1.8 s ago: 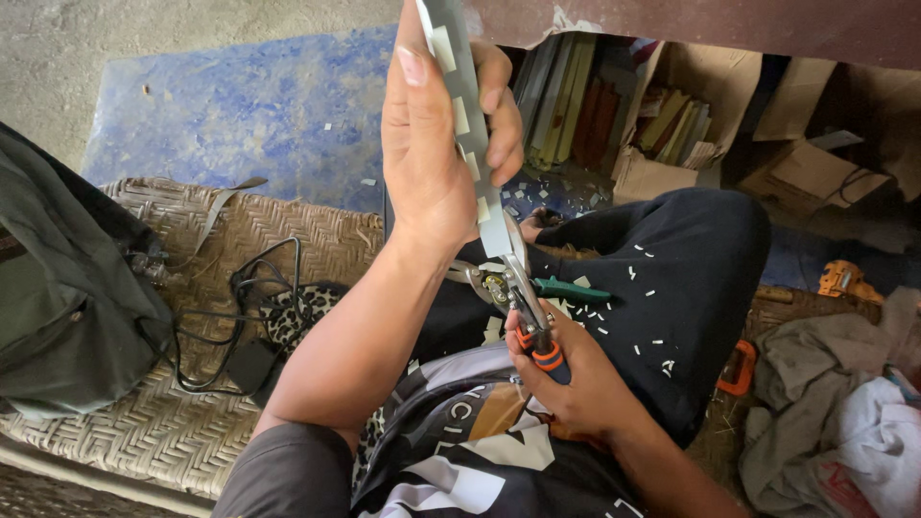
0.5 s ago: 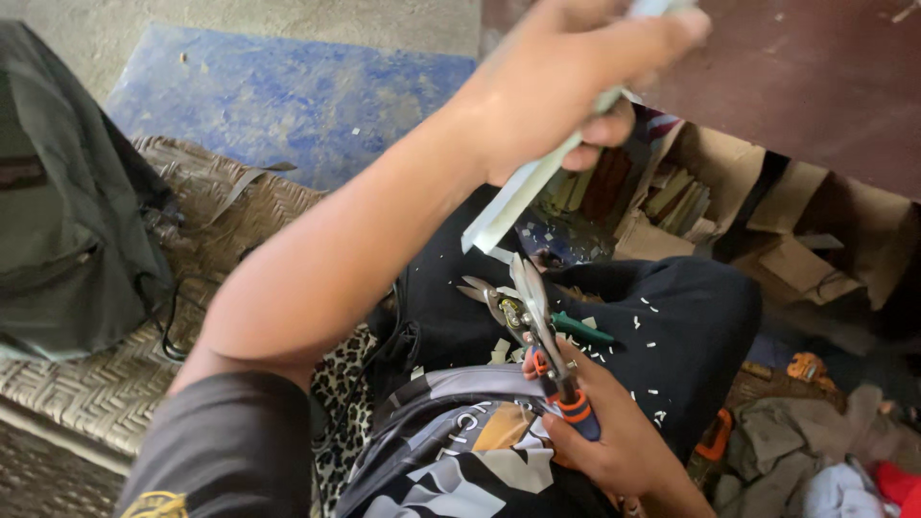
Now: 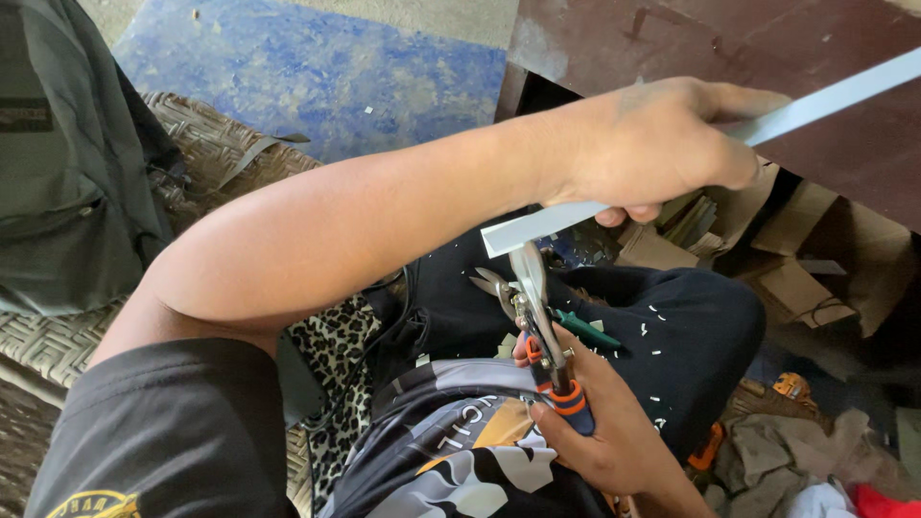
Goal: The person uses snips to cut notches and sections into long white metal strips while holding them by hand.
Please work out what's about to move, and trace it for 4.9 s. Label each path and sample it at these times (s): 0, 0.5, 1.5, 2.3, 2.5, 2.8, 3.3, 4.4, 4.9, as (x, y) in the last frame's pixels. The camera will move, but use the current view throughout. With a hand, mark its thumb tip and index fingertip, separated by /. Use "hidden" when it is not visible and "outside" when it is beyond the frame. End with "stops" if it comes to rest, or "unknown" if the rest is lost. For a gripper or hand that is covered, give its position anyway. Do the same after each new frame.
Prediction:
notched white metal strip: (755, 129) (744, 130) (602, 189) (608, 178) (618, 134) (603, 90) (580, 100) (576, 110) (514, 58)
orange and blue handled snips: (545, 340) (540, 340) (561, 341) (559, 336) (577, 341) (603, 324) (607, 319) (602, 316) (530, 315)
left hand: (752, 176)/(794, 107) (739, 166)/(782, 100) (762, 71)/(693, 120) (719, 76)/(683, 112) (684, 30)/(681, 65) (620, 4)/outside (594, 45)/outside (586, 62)/outside (473, 36)/outside
right hand: (539, 410)/(537, 330) (536, 405)/(533, 328) (537, 404)/(528, 346) (535, 391)/(529, 359) (543, 407)/(538, 344) (546, 399)/(554, 326) (548, 397)/(557, 321) (534, 378)/(541, 335) (480, 385)/(534, 290)

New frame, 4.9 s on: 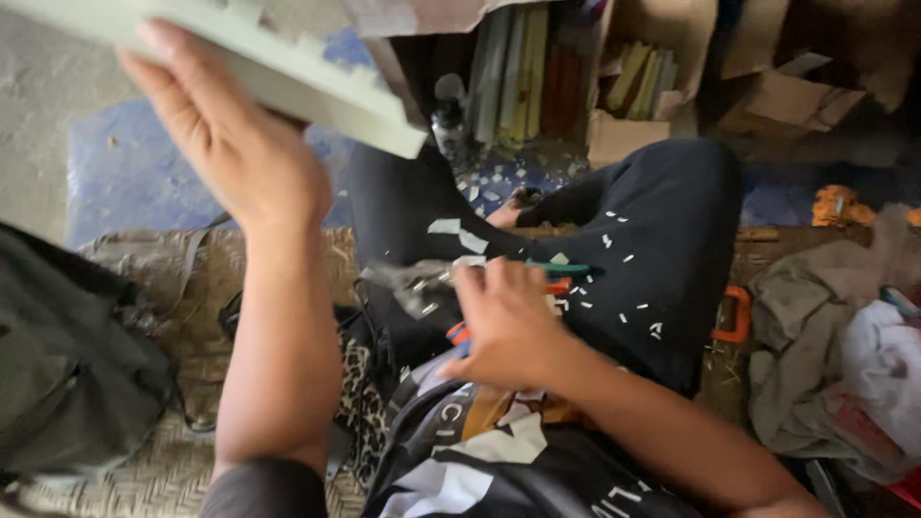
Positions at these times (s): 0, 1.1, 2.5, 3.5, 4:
notched white metal strip: (266, 65) (223, 73) (202, 113) (226, 102) (234, 104)
orange and blue handled snips: (446, 295) (438, 334) stops
green handled snips: (540, 268) (569, 280) (507, 270) stops
left hand: (188, 76)/(136, 18) (234, 109)/(234, 65) (262, 196)/(306, 128) (299, 177)/(336, 136) (337, 181)/(385, 165)
right hand: (444, 374)/(460, 259) (608, 342)/(609, 245) (508, 333)/(479, 267) (494, 314)/(488, 284) (502, 325)/(485, 281)

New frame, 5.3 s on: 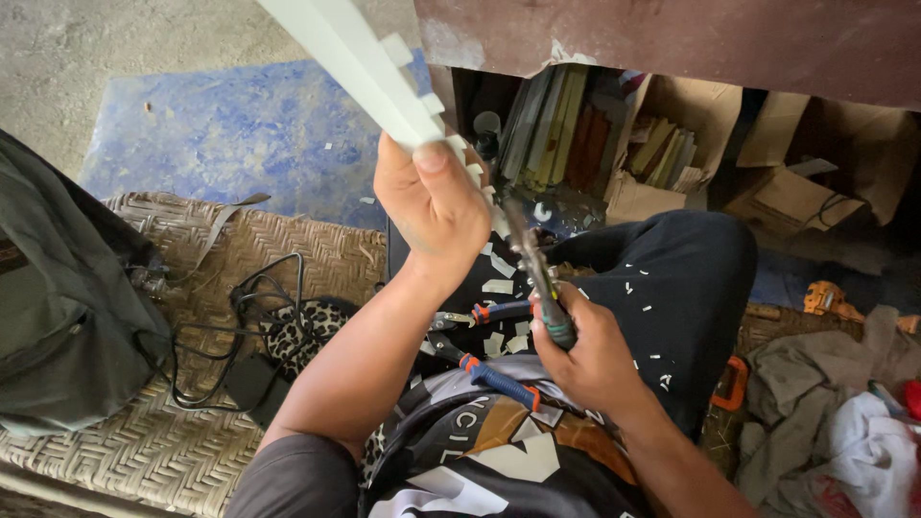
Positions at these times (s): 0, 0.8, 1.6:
left hand: (430, 147)/(445, 119) (451, 175)/(464, 150) (449, 166)/(463, 140)
right hand: (536, 323)/(534, 299) (542, 341)/(534, 289) (529, 316)/(535, 302)

